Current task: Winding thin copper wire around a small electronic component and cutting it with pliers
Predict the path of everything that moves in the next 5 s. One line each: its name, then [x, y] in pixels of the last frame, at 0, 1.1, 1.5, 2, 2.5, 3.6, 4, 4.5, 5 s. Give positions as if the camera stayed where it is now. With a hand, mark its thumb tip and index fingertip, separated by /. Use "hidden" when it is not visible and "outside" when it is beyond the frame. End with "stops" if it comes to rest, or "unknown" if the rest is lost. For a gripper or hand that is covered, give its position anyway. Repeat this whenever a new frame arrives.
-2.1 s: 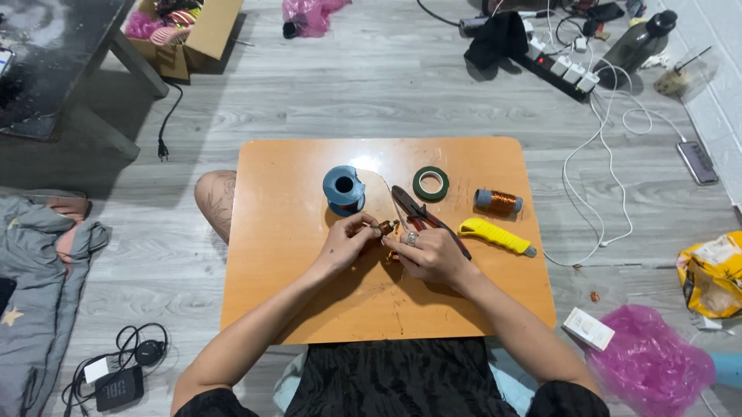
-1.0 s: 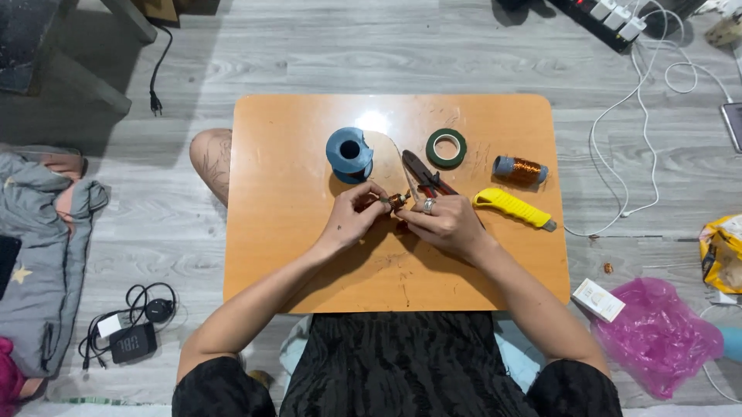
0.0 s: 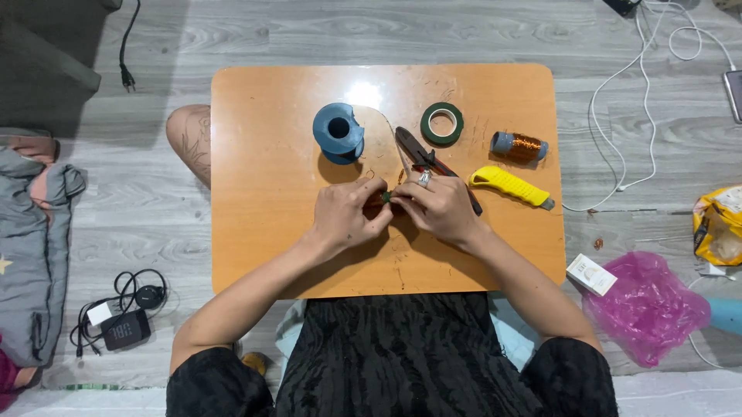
copper-wound coil component with green tape band: [383, 198] [382, 197] [386, 199] [375, 186] [385, 201] [381, 181] [385, 175] [385, 171] [387, 168]
left hand: [387, 205]/[383, 193] [387, 204]/[390, 192] [390, 207]/[388, 192] [383, 195]/[383, 182] [392, 208]/[394, 196] [382, 186]/[383, 178] [383, 180]/[385, 176] [382, 175]/[384, 174] [381, 174]/[385, 173]

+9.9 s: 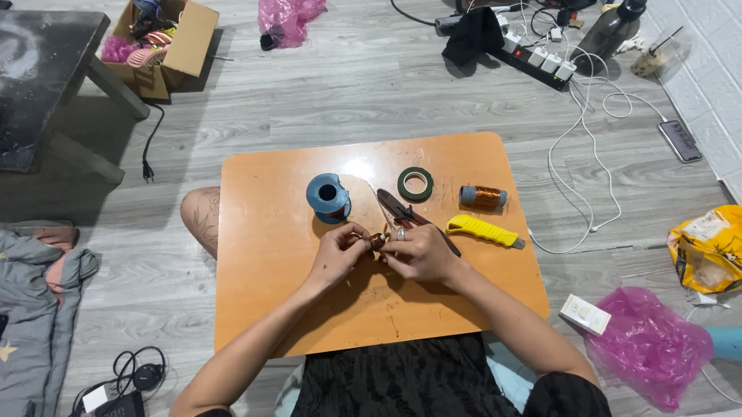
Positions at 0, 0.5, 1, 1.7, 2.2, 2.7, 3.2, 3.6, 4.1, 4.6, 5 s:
copper-wound coil component with green tape band: [374, 241] [381, 262] [363, 241] [379, 257] [365, 242] [363, 243] [367, 246] [375, 255] [361, 239] [363, 236] [368, 236]
thin copper wire: [383, 249] [387, 237] [378, 250] [386, 241] [380, 251] [384, 243] [389, 234] [385, 239] [379, 246] stops
left hand: [367, 244]/[370, 241] [385, 268]/[379, 258] [370, 248]/[369, 236] [380, 263]/[375, 251] [371, 245]/[371, 238] [373, 245]/[372, 240] [374, 249]/[373, 243] [379, 260]/[375, 252] [369, 242]/[368, 229] stops
right hand: [388, 254]/[389, 253] [391, 240]/[389, 238] [388, 250]/[383, 252] [389, 240]/[389, 240] [386, 249]/[388, 252] [386, 246]/[384, 245] [388, 245]/[390, 247] [387, 238]/[389, 240] [387, 246]/[383, 248] [389, 246]/[383, 248] [385, 252]/[381, 255]

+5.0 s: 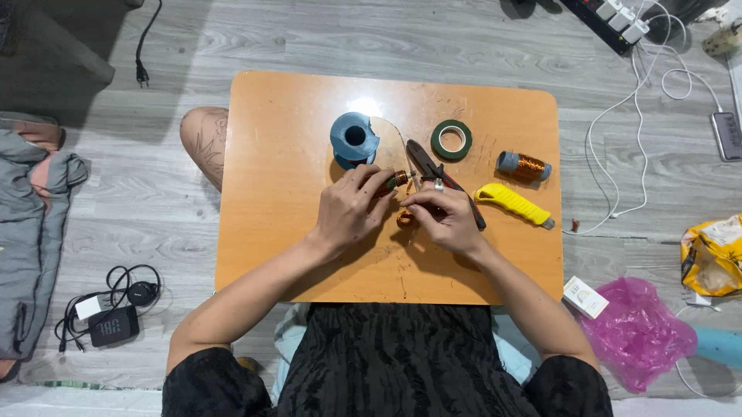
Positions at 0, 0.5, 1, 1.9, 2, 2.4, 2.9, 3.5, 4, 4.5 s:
copper-wound coil component with green tape band: [388, 183] [385, 190] [403, 212] [392, 196] [395, 200] [396, 201] [389, 195] [401, 213] [397, 200] [397, 194]
thin copper wire: [402, 203] [408, 196] [415, 192] [422, 190] [412, 188] [409, 194] [408, 200] [410, 191] [406, 200] [402, 204]
left hand: [391, 191]/[392, 171] [399, 197]/[397, 177] [401, 225]/[405, 202] [404, 209]/[402, 184] [404, 213]/[402, 188] [393, 210]/[401, 189] [395, 205]/[399, 182] [395, 224]/[405, 197] [393, 208]/[398, 191] [392, 200]/[395, 187]
right hand: [407, 205]/[402, 207] [412, 198]/[408, 203] [421, 186]/[421, 188] [421, 198]/[417, 198] [422, 195]/[415, 188] [413, 194]/[414, 198] [413, 200]/[414, 201] [418, 190]/[418, 192] [410, 201]/[409, 203] [407, 203]/[405, 205]

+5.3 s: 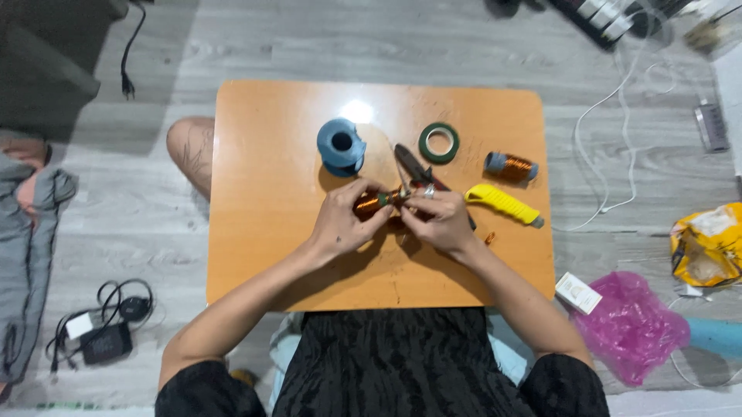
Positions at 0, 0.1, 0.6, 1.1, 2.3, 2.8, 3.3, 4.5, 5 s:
copper-wound coil component with green tape band: [378, 200] [380, 200] [375, 197] [375, 199] [377, 200] [377, 198] [377, 196] [368, 195] [387, 218]
thin copper wire: [403, 203] [403, 202] [397, 204] [417, 225] [417, 225] [417, 225] [417, 225] [394, 203] [401, 197]
left hand: [390, 209]/[386, 193] [389, 208]/[384, 192] [385, 207]/[380, 194] [385, 206]/[381, 194] [383, 207]/[382, 197] [387, 207]/[382, 194] [388, 206]/[382, 192] [381, 201]/[377, 187] [394, 227]/[389, 204]
right hand: [399, 207]/[405, 212] [400, 204]/[407, 210] [398, 203]/[403, 206] [475, 339]/[434, 305] [606, 280]/[578, 244] [644, 388]/[454, 356] [535, 379]/[438, 358] [397, 206]/[397, 202] [405, 202]/[401, 200]

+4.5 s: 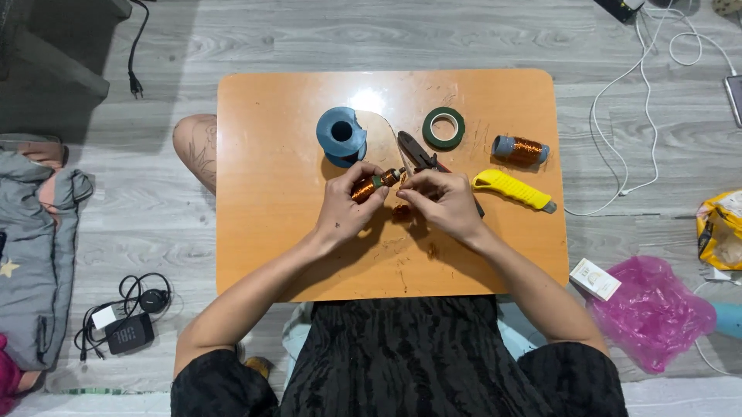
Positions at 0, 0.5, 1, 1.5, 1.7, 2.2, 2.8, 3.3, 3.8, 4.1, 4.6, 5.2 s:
copper-wound coil component with green tape band: [373, 184] [394, 207] [390, 201] [382, 194] [382, 193] [385, 199] [391, 195] [379, 188] [393, 209] [398, 202] [382, 185] [382, 190]
left hand: [386, 190]/[383, 176] [400, 216]/[395, 193] [397, 208]/[391, 188] [393, 207]/[385, 183] [389, 206]/[387, 180] [392, 211]/[390, 192] [399, 201]/[395, 187] [390, 197]/[387, 178] [394, 220]/[397, 192] [394, 213]/[396, 195] [397, 191]/[393, 171] [395, 195]/[392, 179]
right hand: [403, 195]/[402, 190] [411, 191]/[407, 189] [403, 197]/[406, 199] [406, 202]/[401, 202] [406, 203]/[400, 206] [410, 191]/[406, 191] [404, 199]/[405, 199] [407, 199]/[403, 200] [414, 189]/[413, 190] stops

